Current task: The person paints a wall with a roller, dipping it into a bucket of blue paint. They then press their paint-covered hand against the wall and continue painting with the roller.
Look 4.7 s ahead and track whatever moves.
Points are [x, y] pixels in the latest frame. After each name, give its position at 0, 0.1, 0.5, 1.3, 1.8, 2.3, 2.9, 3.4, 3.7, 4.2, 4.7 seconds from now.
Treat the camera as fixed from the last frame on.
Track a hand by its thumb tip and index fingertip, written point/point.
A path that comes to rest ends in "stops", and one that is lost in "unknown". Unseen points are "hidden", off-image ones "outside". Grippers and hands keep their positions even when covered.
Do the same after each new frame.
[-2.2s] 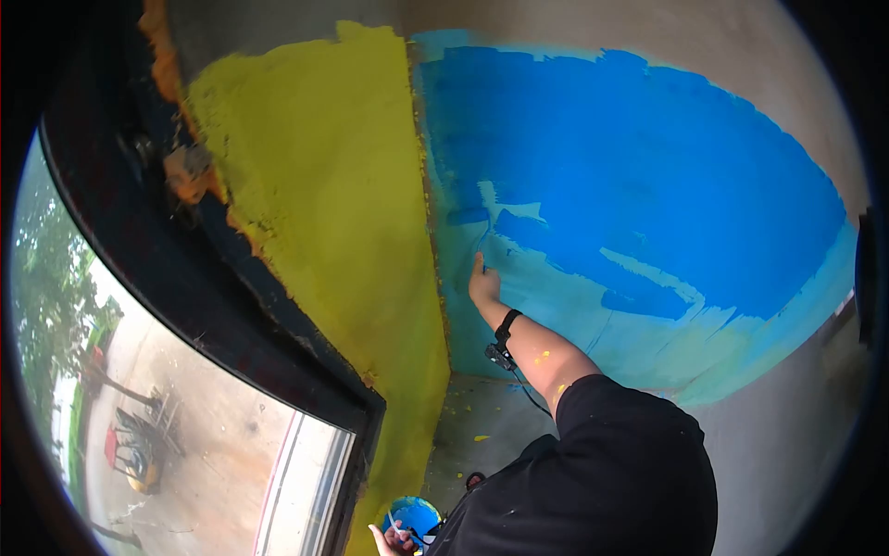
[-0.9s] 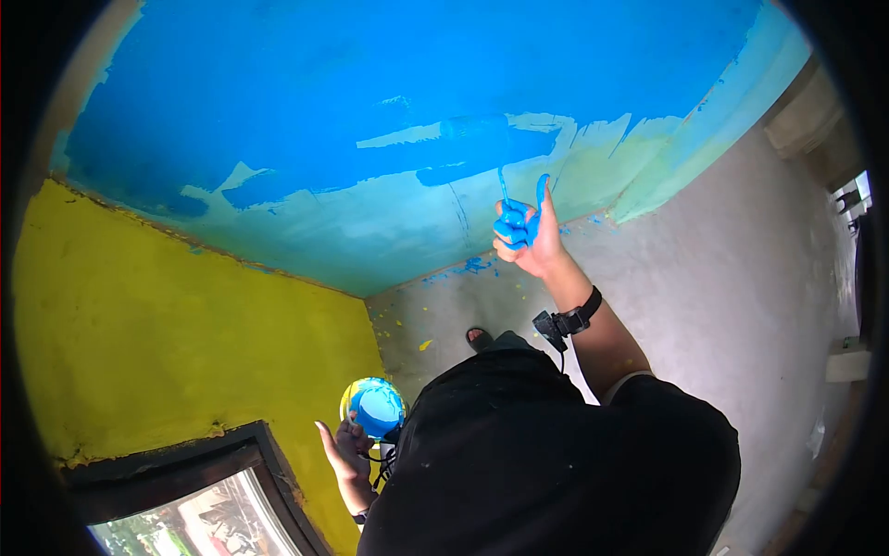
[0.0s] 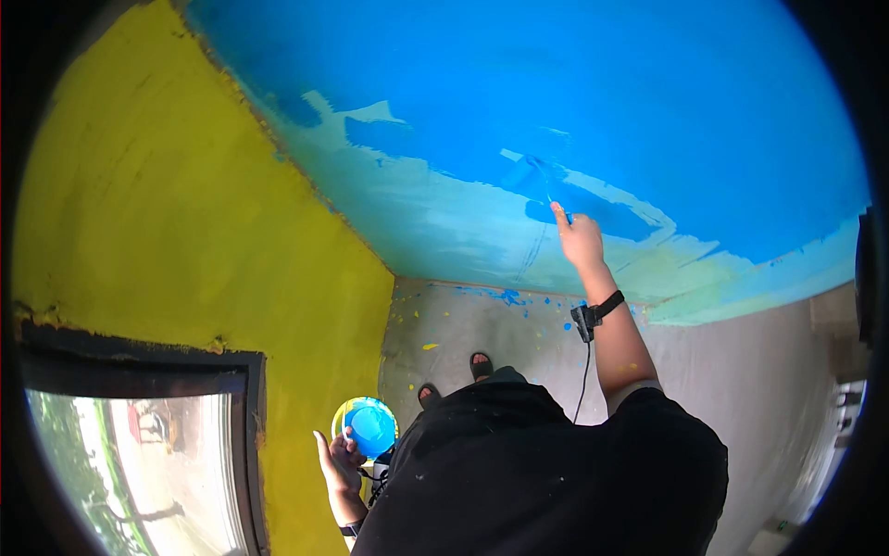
small blue paint roller: [533, 177] [493, 163] [349, 125] [335, 118] [361, 118] [301, 120] [274, 97] [320, 159] [270, 82] [284, 105] [227, 20]
small bucket of blue paint: [365, 428] [361, 433] [351, 444] [319, 427] [318, 447] [313, 451] [321, 489] [316, 491] [310, 498] stops
left hand: [310, 431]/[351, 432] [307, 438]/[347, 438] [299, 455]/[336, 450] [283, 435]/[314, 432] [289, 447]/[316, 445] [286, 464]/[314, 456] [290, 499]/[318, 492] [279, 508]/[307, 500] [273, 511]/[301, 503] [270, 509]/[298, 499] [282, 516]/[297, 509]
right hand: [551, 205]/[566, 232] [515, 191]/[535, 216] [384, 147]/[415, 168] [364, 131]/[410, 139] [377, 134]/[424, 140] [315, 153]/[339, 181] [287, 135]/[292, 167] [311, 190]/[312, 220] [256, 122]/[275, 145] [273, 137]/[295, 159] [220, 65]/[231, 100]

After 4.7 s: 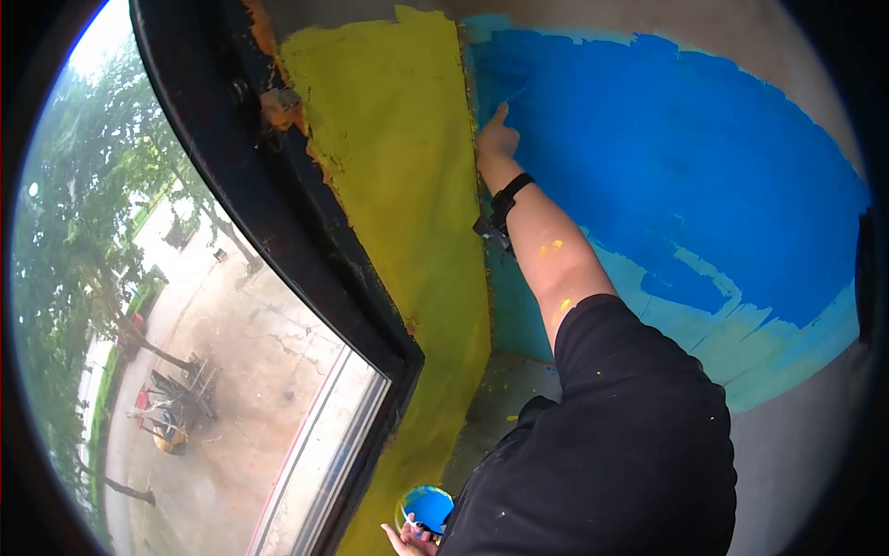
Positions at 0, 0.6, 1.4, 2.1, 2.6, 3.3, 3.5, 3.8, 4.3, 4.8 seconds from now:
small blue paint roller: [513, 78] [513, 206] [563, 223] [578, 221] [669, 285] [659, 266] [658, 266] [668, 162] [662, 247] [688, 180]
small bucket of blue paint: [425, 512] [425, 505] [460, 471] [502, 446] [534, 421] [535, 415] [518, 427] [508, 433] [501, 432] [512, 422]
left hand: [376, 528]/[405, 520] [377, 511]/[408, 507] [403, 470]/[438, 476] [445, 439]/[479, 450] [489, 401]/[513, 421] [491, 397]/[514, 415] [472, 408]/[497, 424] [460, 416]/[487, 431] [452, 412]/[479, 429] [466, 396]/[489, 416]
right hand: [503, 106]/[488, 135] [507, 226]/[500, 253] [575, 244]/[583, 268] [590, 239]/[598, 262] [673, 303]/[668, 327] [661, 284]/[651, 309] [658, 285]/[650, 312] [667, 194]/[659, 223] [664, 269]/[656, 294] [688, 206]/[677, 233]

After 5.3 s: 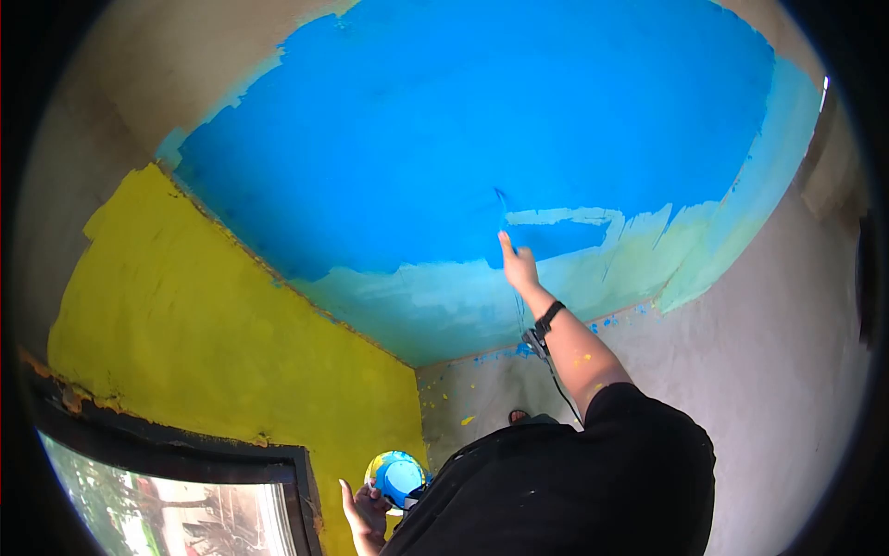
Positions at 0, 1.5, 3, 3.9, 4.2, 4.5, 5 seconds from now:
small blue paint roller: [490, 204] [409, 35] [520, 211] [557, 214] [615, 220] [560, 211] [654, 213]
small bucket of blue paint: [396, 480] [373, 513] [397, 487] [516, 510] [550, 544] [568, 549] [642, 448]
left hand: [336, 480]/[373, 483] [325, 520]/[356, 515] [342, 485]/[376, 479] [458, 540]/[495, 526] outside outside [608, 495]/[624, 472]
right hand: [499, 231]/[506, 257] [434, 70]/[462, 114] [528, 239]/[526, 258] [572, 228]/[587, 248] [622, 232]/[636, 249] [579, 225]/[593, 242] [670, 219]/[682, 227]

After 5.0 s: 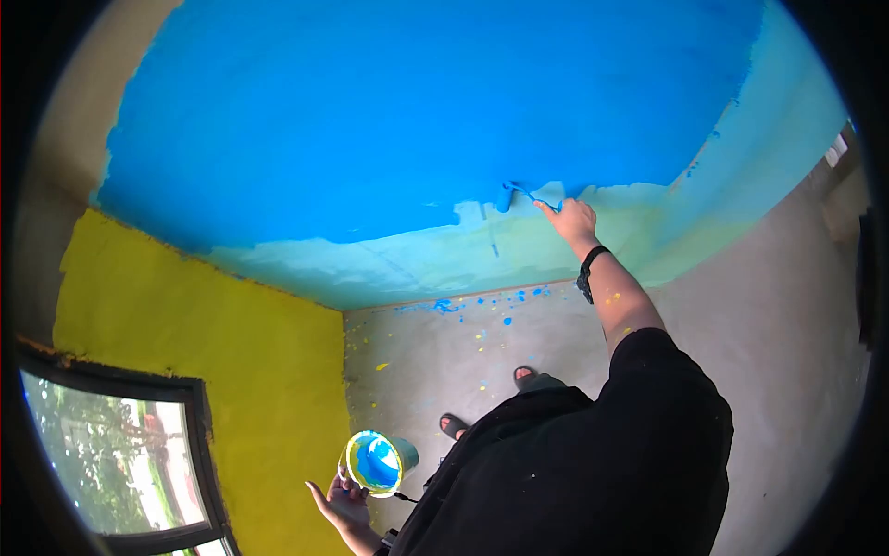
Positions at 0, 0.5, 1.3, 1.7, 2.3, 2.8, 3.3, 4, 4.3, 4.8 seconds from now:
small blue paint roller: [515, 195] [612, 199] [570, 145] [530, 103] [570, 166] [605, 138] [638, 105] [641, 155] [700, 49] [652, 167]
small bucket of blue paint: [378, 463] [417, 423] [413, 417] [409, 435] [419, 434] [423, 436] [417, 426] [439, 426] [440, 429] [415, 440]
left hand: [305, 482]/[343, 473] [344, 434]/[386, 429] [342, 418]/[385, 419] [335, 434]/[381, 434] [344, 440]/[389, 439] [350, 443]/[394, 442] [348, 433]/[388, 433] [371, 426]/[411, 425] [369, 432]/[412, 433] [348, 443]/[388, 440]
right hand: [535, 206]/[565, 215] [621, 229]/[633, 252] [586, 184]/[579, 219] [546, 148]/[550, 180] [569, 193]/[566, 223] [607, 167]/[600, 196] [641, 138]/[632, 171] [645, 179]/[632, 203] [704, 82]/[700, 113] [654, 188]/[644, 210]

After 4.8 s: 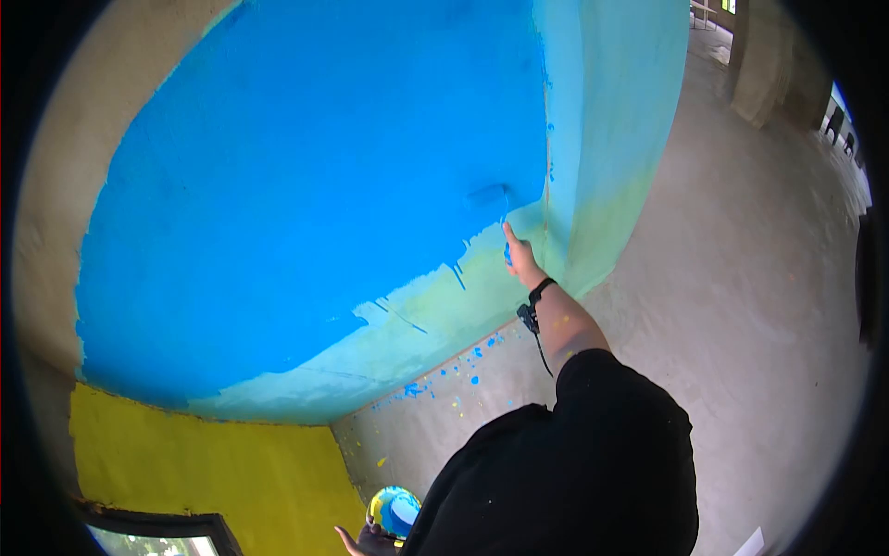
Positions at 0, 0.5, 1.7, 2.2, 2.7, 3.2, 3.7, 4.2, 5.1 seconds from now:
small blue paint roller: [496, 199] [515, 23] [497, 172] [442, 229] [324, 215] [470, 245] [538, 217] [536, 213] [567, 209]
small bucket of blue paint: [396, 513] [388, 508] [404, 502] [398, 513] [400, 521] [394, 524] [397, 490] stops
left hand: [338, 530]/[373, 519] [332, 524]/[365, 523] [343, 519]/[379, 512] [346, 533]/[381, 524] [349, 547]/[381, 535] [336, 538]/[371, 532] [327, 507]/[366, 500] [330, 500]/[372, 495] [321, 492]/[367, 492]
right hand: [505, 217]/[508, 240] [528, 57]/[522, 84] [506, 195]/[509, 223] [460, 256]/[475, 279] [349, 238]/[379, 258] [490, 257]/[512, 276] [549, 232]/[562, 251] [549, 228]/[563, 241] [576, 229]/[580, 242]

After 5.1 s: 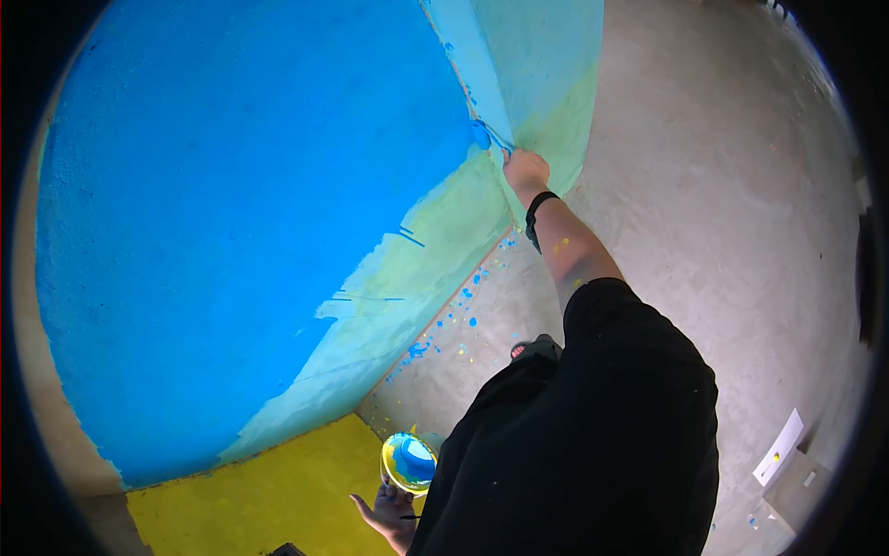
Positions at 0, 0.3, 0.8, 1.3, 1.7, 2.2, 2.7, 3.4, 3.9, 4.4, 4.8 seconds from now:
small blue paint roller: [488, 136] [449, 180] [371, 267] [328, 314] [362, 267] [307, 312] [368, 237] [282, 322] [310, 307] [192, 399] hidden
small bucket of blue paint: [411, 463] [413, 464] [409, 466] [447, 496] [438, 503] [403, 484] [420, 489] [422, 517] [434, 541] outside hidden
left hand: [348, 494]/[387, 479] [348, 492]/[386, 477] [369, 507]/[396, 487] [419, 533]/[438, 512] [414, 541]/[432, 520] [383, 529]/[396, 506] [396, 522]/[414, 503] [410, 549]/[420, 529] outside/[436, 553] outside unknown
right hand: [503, 154]/[513, 165] [472, 197]/[487, 209] [395, 266]/[416, 262] [344, 307]/[360, 298] [380, 267]/[400, 263] [324, 310]/[340, 298] [386, 243]/[407, 242] [300, 325]/[318, 313] [326, 314]/[344, 307] [210, 401]/[232, 390] unknown

